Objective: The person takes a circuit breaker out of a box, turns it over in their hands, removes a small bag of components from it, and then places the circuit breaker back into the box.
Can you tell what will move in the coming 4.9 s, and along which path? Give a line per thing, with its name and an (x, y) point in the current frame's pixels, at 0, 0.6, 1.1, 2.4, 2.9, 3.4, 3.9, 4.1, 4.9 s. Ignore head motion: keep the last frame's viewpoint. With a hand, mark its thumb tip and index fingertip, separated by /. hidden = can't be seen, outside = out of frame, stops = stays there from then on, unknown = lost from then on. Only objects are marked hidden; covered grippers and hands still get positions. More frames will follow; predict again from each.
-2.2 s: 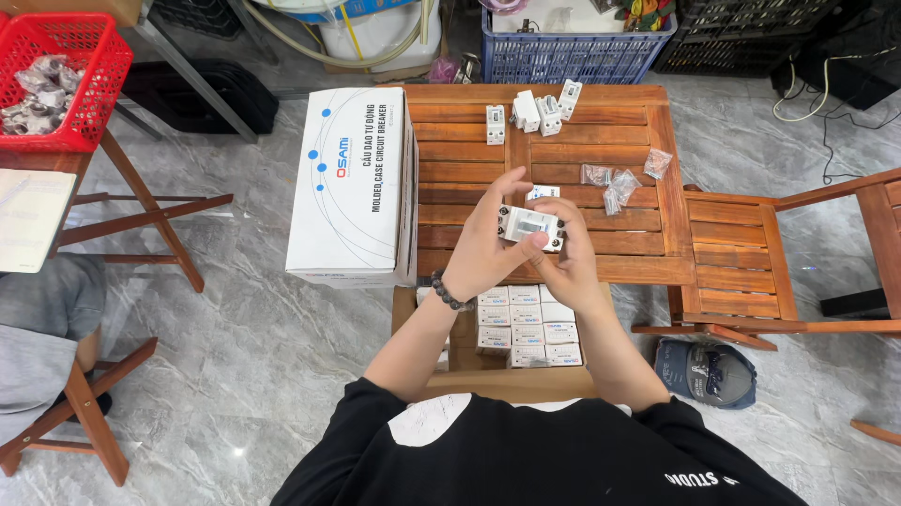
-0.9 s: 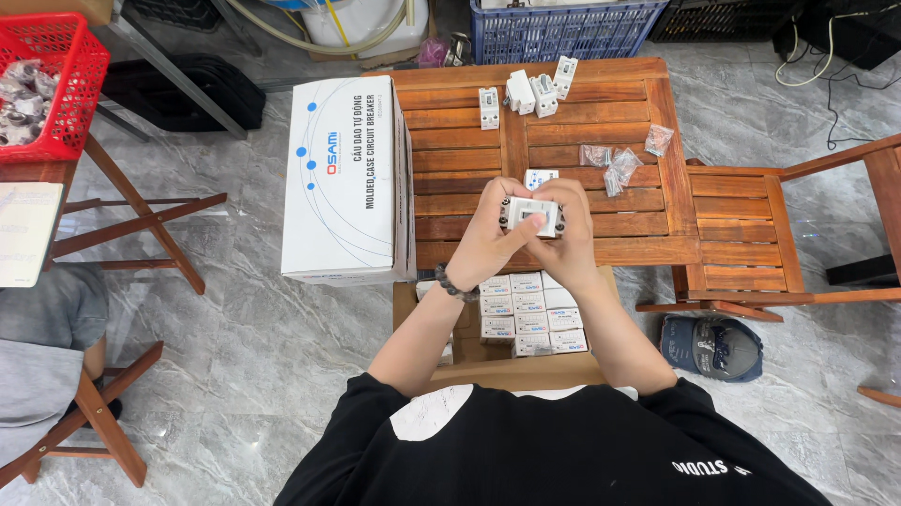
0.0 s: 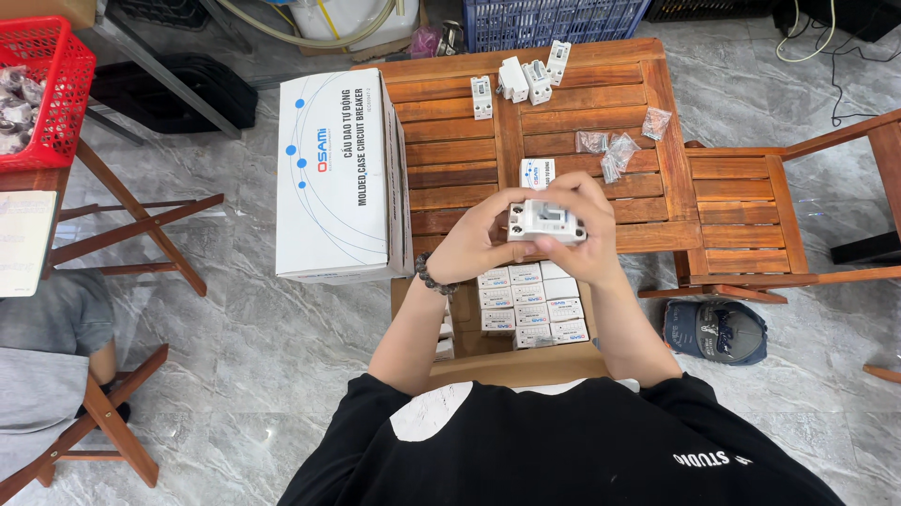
white circuit breaker: (546, 222) (551, 245) (549, 232) (545, 246) (553, 243) (554, 238) (528, 199) (536, 199) (545, 233)
left hand: (536, 248)/(540, 192) (543, 260)/(557, 220) (574, 258)/(545, 209) (551, 268)/(550, 226) (570, 271)/(556, 227) (553, 273)/(556, 218) (517, 216)/(507, 166) (521, 228)/(505, 163) (517, 247)/(514, 209)
right hand: (534, 242)/(534, 197) (601, 215)/(568, 257) (620, 268)/(559, 195) (593, 244)/(528, 239) (634, 265)/(584, 174) (655, 220)/(602, 175) (531, 227)/(552, 181) (542, 223)/(565, 179) (553, 243)/(584, 226)

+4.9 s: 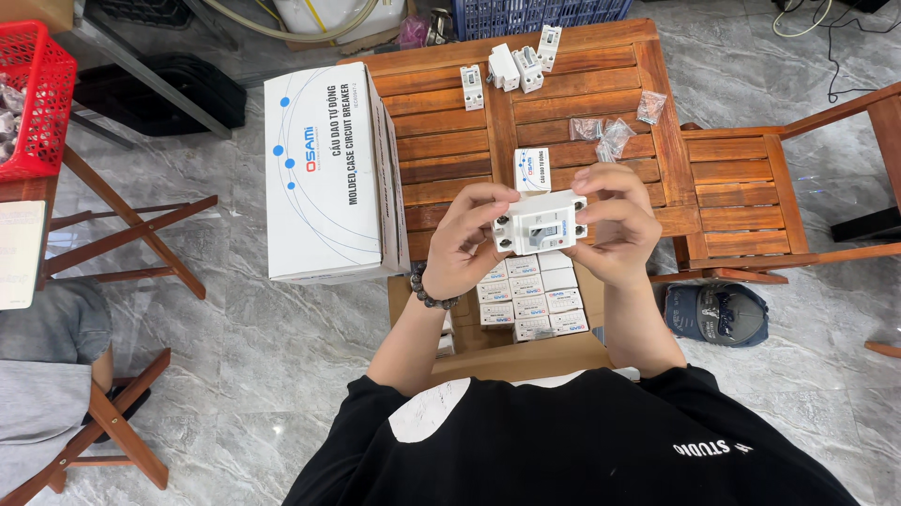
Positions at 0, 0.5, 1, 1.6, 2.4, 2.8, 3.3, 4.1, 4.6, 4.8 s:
white circuit breaker: (539, 225) (537, 229) (532, 226) (525, 226) (512, 233) (523, 226) (550, 220) (542, 227) (535, 232) (531, 235)
left hand: (511, 241)/(506, 202) (511, 251)/(487, 194) (513, 255)/(482, 208) (516, 250)/(482, 227) (524, 257)/(503, 211) (535, 267)/(504, 186) (538, 255)/(514, 182) (525, 252)/(506, 205) (521, 253)/(504, 211) (521, 255)/(509, 213)
right hand: (548, 235)/(578, 217) (547, 234)/(577, 219) (535, 233)/(576, 190) (523, 248)/(542, 190) (525, 251)/(536, 206) (532, 245)/(550, 197) (546, 243)/(577, 200) (532, 250)/(549, 205) (526, 255)/(535, 204) (517, 252)/(529, 205)

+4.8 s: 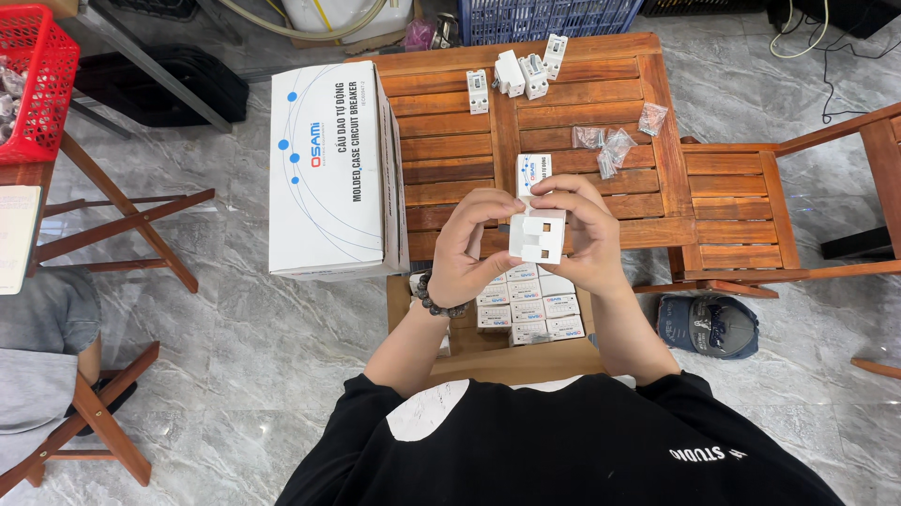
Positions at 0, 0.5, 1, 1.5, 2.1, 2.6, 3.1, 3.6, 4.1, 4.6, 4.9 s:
white circuit breaker: (536, 236) (535, 230) (531, 230) (539, 217) (530, 207) (534, 198) (548, 202) (544, 199) (518, 190) (499, 194) (500, 206)
small white OSAMI box: (534, 173) (534, 173) (534, 173) (534, 173) (532, 168) (531, 166) (526, 231) (517, 228) (507, 222) stops
left hand: (526, 255)/(516, 213) (526, 252)/(519, 212) (529, 252)/(509, 198) (535, 248)/(520, 192) (524, 238)/(509, 190) (528, 225)/(513, 183) (538, 214)/(531, 186) (537, 203)/(532, 186) (519, 198)/(508, 176) (502, 207)/(492, 173) (499, 216)/(503, 189)
right hand: (521, 253)/(535, 206) (530, 249)/(549, 200) (540, 249)/(559, 198) (568, 238)/(575, 189) (534, 189)/(533, 182) (521, 199)/(530, 176) (527, 211)/(530, 197) (525, 218)/(522, 215) (518, 216)/(520, 212) (507, 232)/(522, 184) (508, 231)/(514, 196)

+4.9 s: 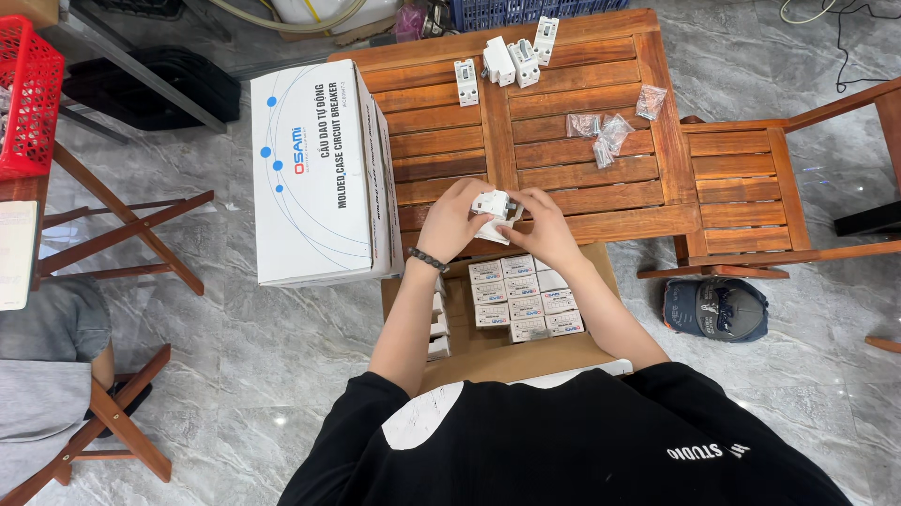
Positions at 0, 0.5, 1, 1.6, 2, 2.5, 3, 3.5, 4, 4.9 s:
small clear bag of screws: (602, 153) (602, 153) (601, 153) (582, 169) (565, 181) (528, 193) (525, 198) (514, 198) (503, 197) (530, 194)
left hand: (490, 216)/(493, 188) (485, 217)/(494, 198) (490, 206)/(492, 193) (492, 207)/(493, 195) (496, 208)/(496, 195) (495, 203)/(498, 190) (495, 218)/(500, 192) (495, 217)/(498, 198) (494, 221)/(498, 209) (519, 201)/(522, 197)
right hand: (500, 230)/(505, 194) (505, 216)/(504, 188) (587, 159)/(610, 143) (579, 173)/(579, 167) (562, 181)/(559, 182) (524, 193)/(514, 193) (519, 203)/(515, 193) (494, 234)/(504, 198) (494, 232)/(503, 197) (506, 220)/(520, 137)

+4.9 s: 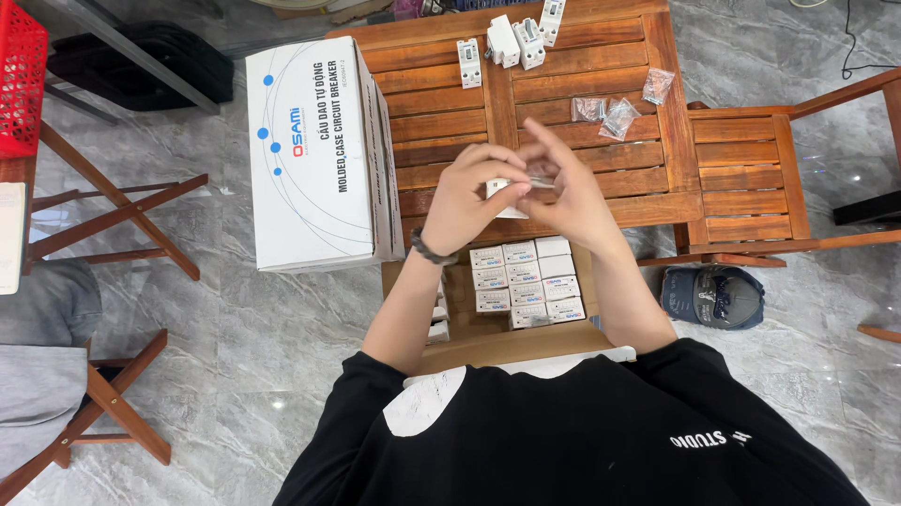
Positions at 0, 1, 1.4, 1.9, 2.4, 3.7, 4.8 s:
small clear bag of screws: (539, 179) (536, 168) (529, 175) (526, 173) (520, 169) (529, 173) (516, 185)
left hand: (527, 186)/(531, 181) (509, 198)/(524, 191) (512, 195)/(520, 192) (511, 197)/(517, 193) (507, 189)/(510, 178) (511, 194)/(521, 187) (504, 186)/(492, 180)
right hand: (513, 205)/(528, 119) (532, 174)/(529, 167) (529, 176)/(526, 167) (532, 173)/(528, 163) (526, 175)/(520, 164) (528, 176)/(526, 164) (514, 188)/(517, 172)

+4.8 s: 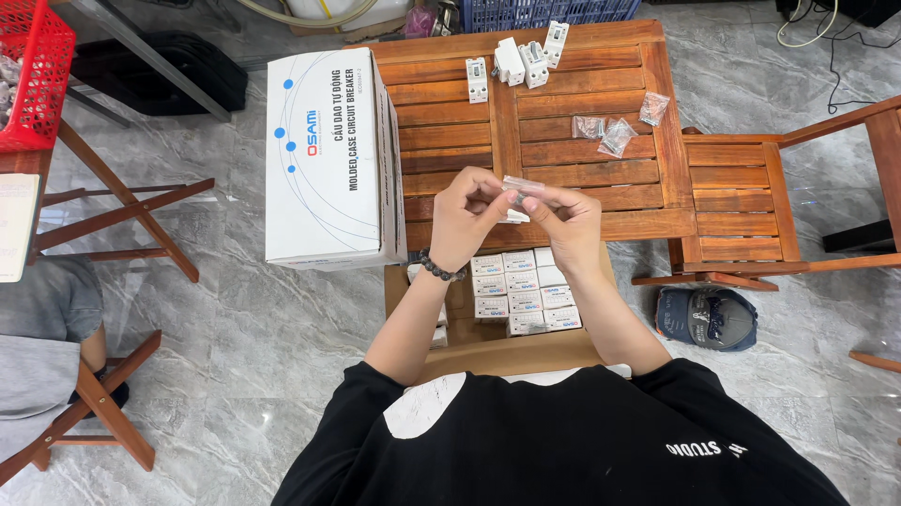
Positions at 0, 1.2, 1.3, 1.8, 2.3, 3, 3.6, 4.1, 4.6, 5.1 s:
small white OSAMI box: (514, 214) (514, 214) (514, 214) (525, 209) (516, 204) (511, 202) (509, 204) (508, 203) (510, 233) (488, 314)
left hand: (512, 192)/(500, 187) (517, 186)/(512, 183) (517, 193)/(513, 190) (520, 194)/(522, 187) (487, 186)/(504, 158) (490, 231)/(504, 175) (498, 188)/(501, 187) (498, 186)/(499, 181) (518, 252)/(512, 219) (494, 321)/(491, 295)
right hand: (520, 196)/(524, 182) (514, 209)/(515, 191) (514, 211)/(521, 191) (523, 215)/(528, 195) (533, 206)/(529, 185) (547, 211)/(525, 189) (524, 192)/(520, 187) (518, 189)/(519, 184) (523, 217)/(522, 213) (494, 308)/(493, 295)

